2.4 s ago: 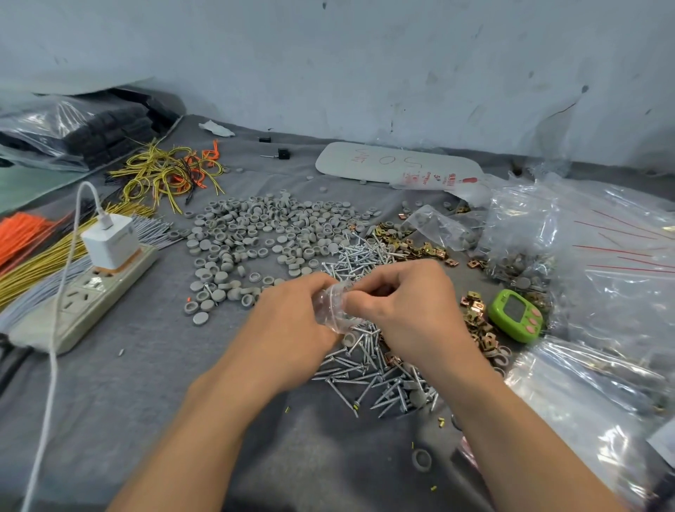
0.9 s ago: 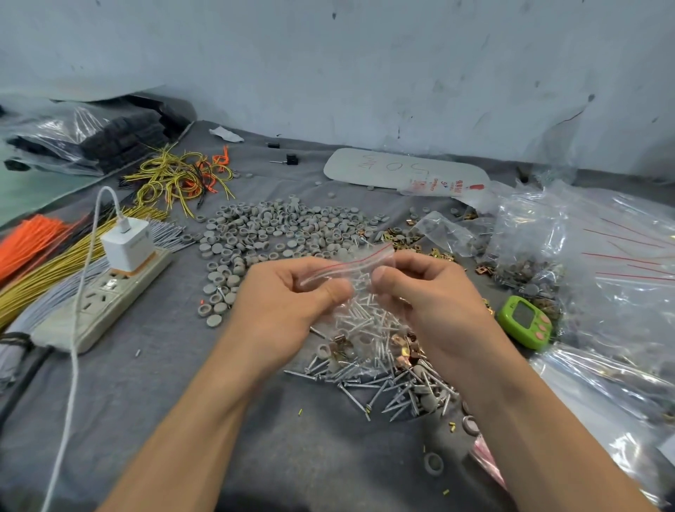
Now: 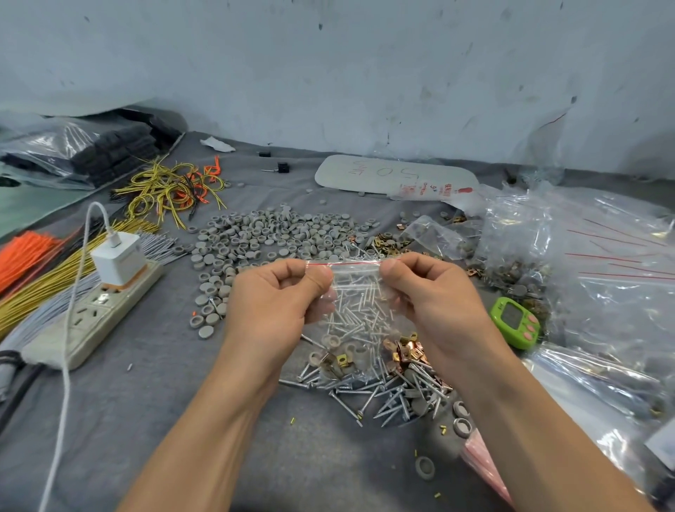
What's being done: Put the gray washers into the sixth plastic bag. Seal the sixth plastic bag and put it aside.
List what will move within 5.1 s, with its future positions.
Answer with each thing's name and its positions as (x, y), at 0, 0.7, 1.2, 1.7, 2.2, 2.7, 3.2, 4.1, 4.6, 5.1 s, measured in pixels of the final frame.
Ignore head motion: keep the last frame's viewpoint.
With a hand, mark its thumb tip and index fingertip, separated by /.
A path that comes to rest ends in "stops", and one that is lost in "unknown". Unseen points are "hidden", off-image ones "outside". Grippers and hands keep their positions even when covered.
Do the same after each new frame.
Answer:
clear zip bag of screws, washers and clips: (345, 322) (347, 331) (350, 326) (345, 325) (348, 325) (349, 327) (352, 329) (352, 334) (353, 335) (352, 328)
left hand: (328, 272)/(330, 278) (357, 284)/(355, 280) (337, 280)/(336, 288) (325, 280)/(322, 284) (329, 283)/(325, 285) (332, 286)/(329, 287) (340, 285)/(334, 283) (353, 286)/(356, 286) (356, 289)/(355, 287) (336, 282)/(337, 285)
right hand: (375, 267)/(379, 276) (347, 284)/(347, 286) (367, 271)/(355, 280) (381, 262)/(363, 273) (359, 279)/(356, 279) (367, 281)/(366, 278) (361, 288)/(358, 281) (346, 284)/(349, 284) (343, 292)/(347, 290) (370, 276)/(364, 280)

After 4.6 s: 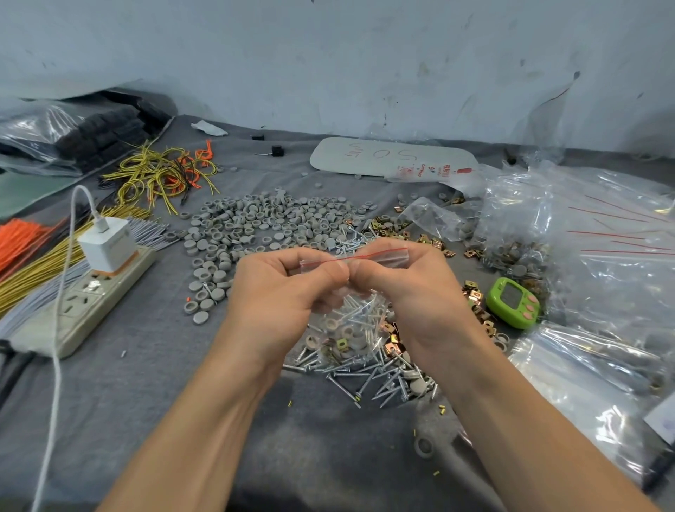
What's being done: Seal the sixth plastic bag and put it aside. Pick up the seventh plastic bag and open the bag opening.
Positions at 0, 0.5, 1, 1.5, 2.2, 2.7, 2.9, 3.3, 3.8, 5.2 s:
clear zip bag of screws, washers and clips: (349, 317) (348, 309) (350, 305) (368, 281) (382, 242) (522, 262) (609, 280) (613, 294) (607, 295) (602, 298)
left hand: (352, 270)/(351, 268) (332, 264)/(332, 266) (327, 248)/(332, 267) (369, 323)/(376, 282) (370, 286)/(352, 256) (515, 307)/(514, 298) (614, 308)/(596, 270) (560, 359)/(593, 350) (568, 402)/(574, 392) (372, 283)/(382, 291)
right hand: (339, 273)/(343, 270) (367, 256)/(361, 260) (389, 240)/(371, 250) (406, 225)/(390, 232) (378, 277)/(376, 273) (512, 294)/(508, 296) (617, 291)/(617, 284) (578, 327)/(556, 295) (662, 309)/(624, 274) (421, 249)/(423, 241)

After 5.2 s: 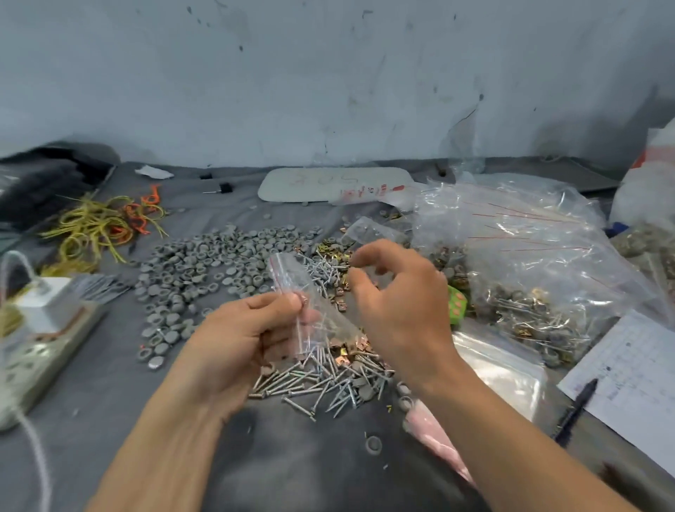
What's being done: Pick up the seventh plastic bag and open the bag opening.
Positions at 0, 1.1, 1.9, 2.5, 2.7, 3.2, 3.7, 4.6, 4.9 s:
small clear zip bag: (306, 304) (247, 297) (247, 289) (262, 291) (267, 287) (279, 282) (266, 279) (241, 318) (240, 331)
left hand: (302, 306)/(313, 311) (278, 324)/(274, 315) (243, 296)/(242, 314) (274, 311)/(277, 305) (296, 323)/(302, 307) (306, 319)/(304, 310) (298, 335)/(295, 306) (230, 341)/(234, 285) (221, 365)/(236, 298)
right hand: (346, 269)/(346, 262) (258, 308)/(258, 332) (285, 307)/(295, 330) (280, 335)/(255, 343) (290, 324)/(276, 313) (292, 292)/(280, 297) (297, 319)/(272, 287) (360, 329)/(359, 299) (372, 340)/(361, 343)

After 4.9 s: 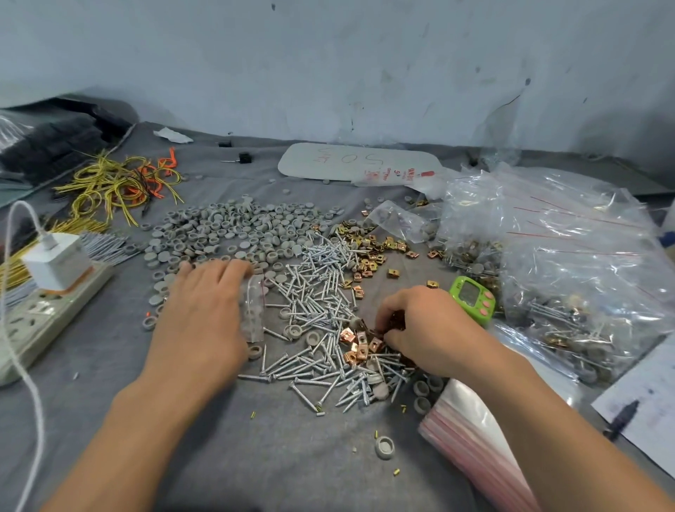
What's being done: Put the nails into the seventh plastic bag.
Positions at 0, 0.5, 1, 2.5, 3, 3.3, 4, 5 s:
small clear zip bag: (252, 308) (260, 294) (267, 299) (310, 306) (299, 297) (301, 299) (285, 293) (291, 291)
left hand: (229, 341)/(250, 274) (273, 306)/(260, 237) (270, 321)/(272, 269) (325, 326)/(322, 272) (321, 320)/(312, 264) (324, 320)/(311, 264) (281, 303)/(281, 259) (305, 300)/(290, 263)
right hand: (390, 333)/(378, 334) (378, 331)/(373, 335) (383, 330)/(375, 333) (319, 302)/(320, 307) (310, 288)/(303, 296) (314, 288)/(311, 294) (373, 307)/(336, 293) (336, 273)/(329, 276)

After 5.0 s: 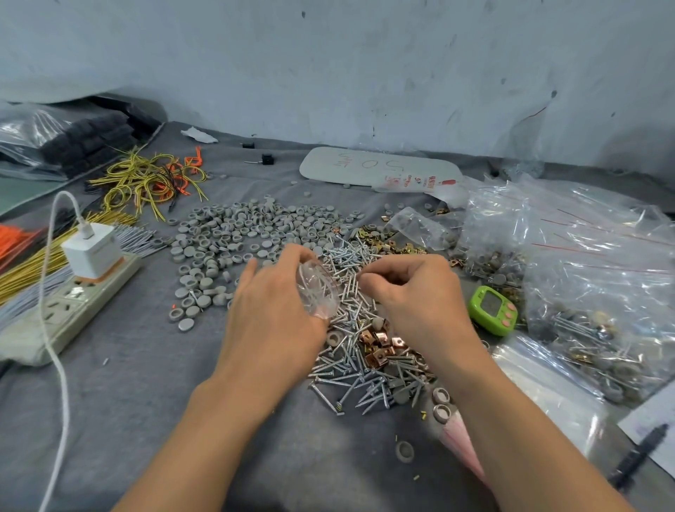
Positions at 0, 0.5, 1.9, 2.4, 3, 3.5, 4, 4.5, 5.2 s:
small clear zip bag: (316, 290) (325, 305) (354, 349) (360, 352) (355, 352) (352, 347) (354, 349) (340, 318) (300, 314)
small brass clip: hidden hidden (369, 290) (367, 295) (359, 293) (353, 292) hidden hidden hidden
left hand: (329, 300)/(318, 263) (338, 326)/(340, 265) (373, 304)/(380, 282) (374, 308)/(380, 279) (349, 317)/(368, 295) (350, 305)/(359, 278) (338, 401)/(392, 293) (358, 346)/(375, 252) (282, 335)/(305, 243)
right hand: (361, 275)/(354, 278) (407, 334)/(392, 337) (374, 302)/(365, 290) (371, 309)/(369, 296) (388, 336)/(374, 336) (356, 292)/(358, 295) (388, 327)/(395, 339) (341, 307)/(331, 309) (384, 315)/(372, 266)

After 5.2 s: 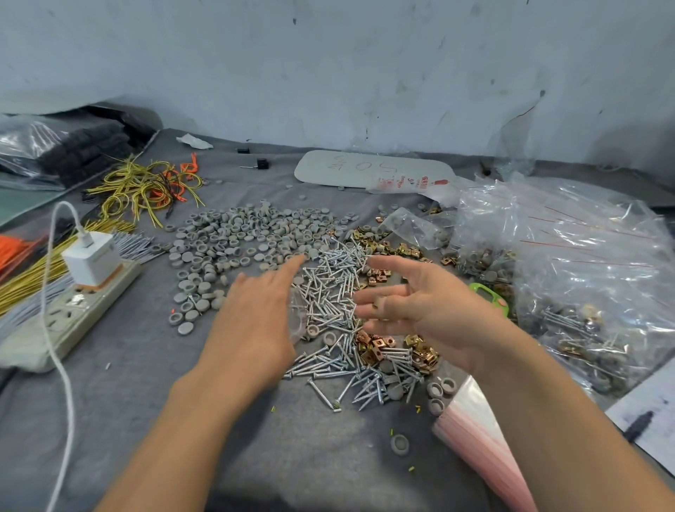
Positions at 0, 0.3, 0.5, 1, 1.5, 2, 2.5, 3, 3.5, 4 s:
small clear zip bag: (296, 315) (304, 315) (306, 305) (309, 307) (310, 310) (322, 315) (306, 285) (309, 299) (330, 310) (331, 309)
left hand: (280, 336)/(300, 246) (305, 343)/(312, 249) (312, 333)/(310, 242) (328, 332)/(319, 257) (321, 339)/(322, 246) (335, 337)/(342, 299) (324, 304)/(319, 258) (291, 317)/(318, 253) (318, 331)/(345, 255) (324, 325)/(345, 252)
right hand: (378, 314)/(365, 266) (405, 313)/(382, 292) (400, 334)/(379, 339) (396, 338)/(390, 344) (402, 334)/(390, 337) (333, 318)/(328, 315) (372, 293)/(364, 299) (379, 346)/(369, 348) (380, 316)/(369, 304) (372, 322)/(366, 303)

